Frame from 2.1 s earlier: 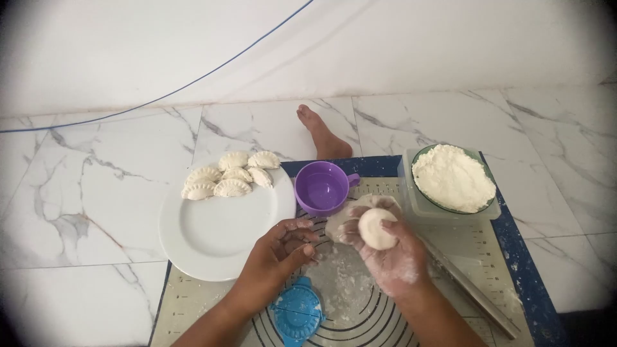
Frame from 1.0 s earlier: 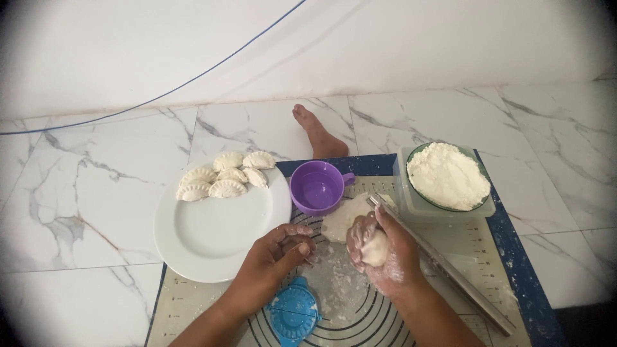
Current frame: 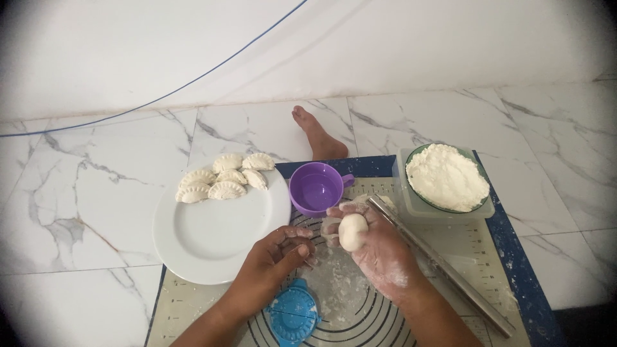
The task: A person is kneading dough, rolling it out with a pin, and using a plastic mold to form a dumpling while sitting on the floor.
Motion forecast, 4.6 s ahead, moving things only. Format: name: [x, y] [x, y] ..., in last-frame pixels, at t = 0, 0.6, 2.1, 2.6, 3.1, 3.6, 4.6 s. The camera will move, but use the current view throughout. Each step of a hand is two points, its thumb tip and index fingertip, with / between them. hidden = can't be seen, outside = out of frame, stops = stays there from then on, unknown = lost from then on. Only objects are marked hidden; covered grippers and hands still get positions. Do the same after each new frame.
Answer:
small white dough ball: [353, 232] [321, 258] [319, 260] [323, 249] [326, 253] stops
left hand: [306, 249]/[314, 237] [315, 267]/[319, 249] [315, 274]/[314, 258] [312, 264]/[309, 230] [317, 268]/[307, 231] [318, 270]/[309, 233] [317, 275]/[314, 244]
right hand: [359, 234]/[344, 208] [306, 294]/[313, 244] [324, 263]/[322, 248] [327, 251]/[322, 239] [327, 253]/[326, 244] stops

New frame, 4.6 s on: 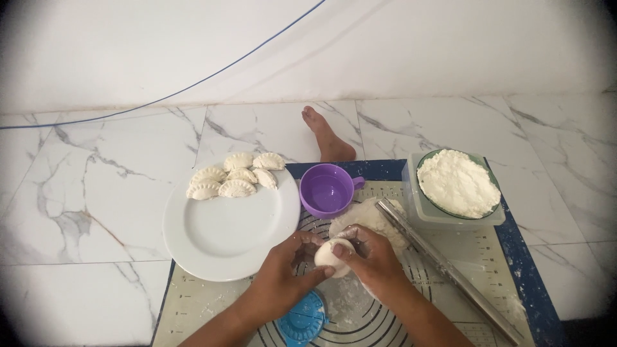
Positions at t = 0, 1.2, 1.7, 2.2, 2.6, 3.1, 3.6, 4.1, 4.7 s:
left hand: [327, 275]/[324, 244] [325, 269]/[323, 242] [325, 271]/[327, 243] [324, 269]/[323, 244] [324, 267]/[324, 243] [327, 270]/[315, 227] [326, 271]/[325, 245] stops

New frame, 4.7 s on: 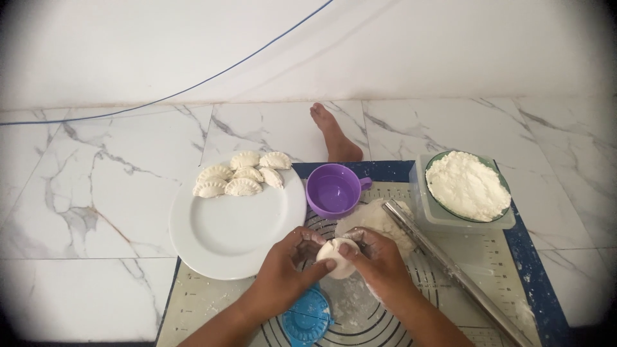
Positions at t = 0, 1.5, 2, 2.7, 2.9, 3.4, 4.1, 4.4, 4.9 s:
small white dough ball: [338, 257] [339, 255] [347, 238] [348, 231] [346, 228] [309, 248] [348, 256] [363, 248] [370, 259]
left hand: [329, 267]/[325, 246] [326, 268]/[325, 242] [310, 249]/[301, 214] [309, 245]/[305, 220] [303, 241]/[307, 220] [272, 218]/[316, 220] [304, 278]/[314, 227] [306, 269]/[316, 232] [320, 273]/[325, 251]
right hand: [344, 250]/[339, 247] [343, 248]/[336, 245] [355, 237]/[347, 222] [361, 234]/[348, 216] [381, 225]/[351, 207] [373, 244]/[346, 219] [367, 226]/[345, 234] [376, 230]/[352, 219] [372, 228]/[363, 236]

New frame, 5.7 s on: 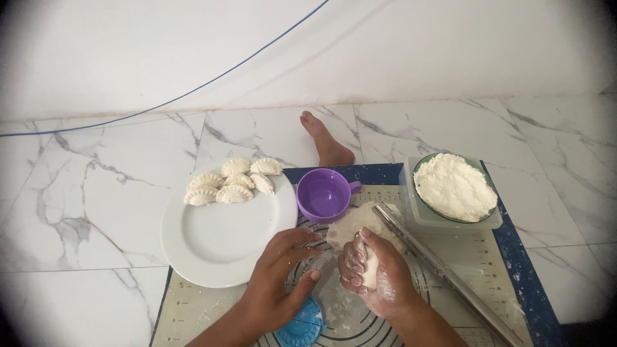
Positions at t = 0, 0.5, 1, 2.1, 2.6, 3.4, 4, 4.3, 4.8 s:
small white dough ball: [368, 263] [369, 264] [361, 262] [372, 255] [379, 265] [377, 255] [383, 263] [359, 259] [378, 260]
left hand: [318, 277]/[322, 255] [317, 276]/[320, 256] [319, 276]/[320, 254] [313, 268]/[317, 250] [313, 266]/[315, 249] [288, 247]/[288, 230] [251, 223]/[248, 210] [236, 217]/[231, 205] [232, 218]/[227, 208]
right hand: [366, 232]/[366, 259] [365, 232]/[369, 260] [360, 232]/[353, 257] [388, 214]/[366, 241] [382, 221]/[381, 261] [373, 241]/[373, 229] [383, 228]/[383, 248] [381, 240]/[359, 229] [378, 235]/[371, 231]

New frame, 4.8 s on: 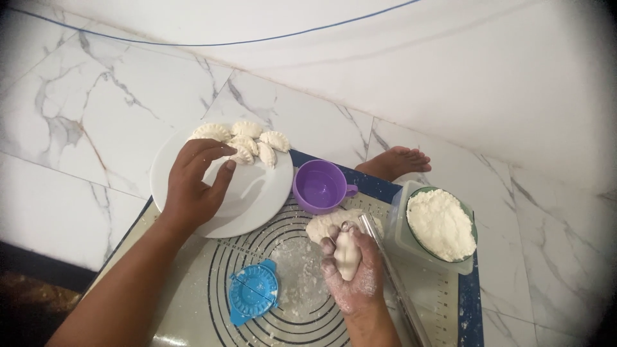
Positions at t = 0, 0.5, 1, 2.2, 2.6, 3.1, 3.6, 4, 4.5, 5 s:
small white dough ball: [346, 254] [336, 263] [340, 261] [344, 250] [341, 265] [338, 267] [345, 256] [332, 233] [297, 244] [291, 247]
left hand: [231, 166]/[231, 154] [254, 186]/[257, 175] [266, 206]/[270, 196] [271, 209]/[276, 199] [272, 209]/[277, 198] [274, 209]/[278, 201] [278, 216]/[283, 207] [286, 239]/[300, 212] [291, 257]/[303, 239] [287, 257]/[303, 234]
right hand: [355, 232]/[350, 228] [340, 234]/[332, 252] [348, 230]/[339, 254] [350, 230]/[341, 225] [347, 230]/[341, 254] [339, 235]/[340, 254] [356, 227]/[349, 248] [318, 252]/[339, 222] [283, 264]/[298, 223] [282, 266]/[293, 235]

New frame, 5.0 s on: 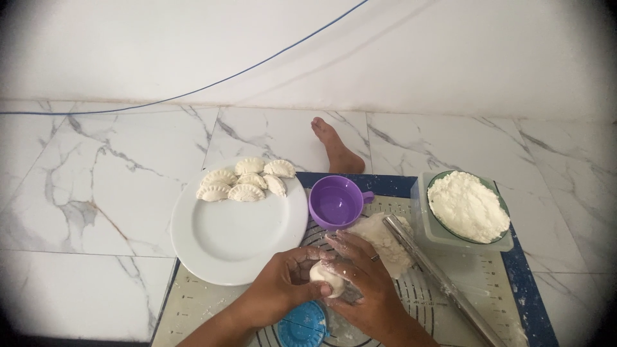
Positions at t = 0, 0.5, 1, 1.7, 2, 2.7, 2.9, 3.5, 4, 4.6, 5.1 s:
small white dough ball: [327, 279] [328, 279] [327, 279] [324, 275] [322, 264] [333, 263] [334, 263] [335, 268] stops
left hand: [327, 292]/[335, 261] [327, 291]/[334, 257] [327, 292]/[333, 254] [323, 276]/[314, 257] [323, 268]/[313, 251] [326, 280]/[315, 250] [327, 280]/[317, 250] [330, 282]/[327, 250] [328, 281]/[329, 256] [331, 287]/[328, 255] [326, 286]/[328, 255]
right hand: [323, 299]/[325, 267] [320, 297]/[326, 265] [323, 301]/[326, 262] [313, 303]/[323, 254] [327, 283]/[334, 253] [338, 278]/[341, 257] [339, 279]/[342, 258] [340, 273]/[337, 261] [335, 275]/[331, 263] [339, 278]/[336, 256] [339, 272]/[338, 256]

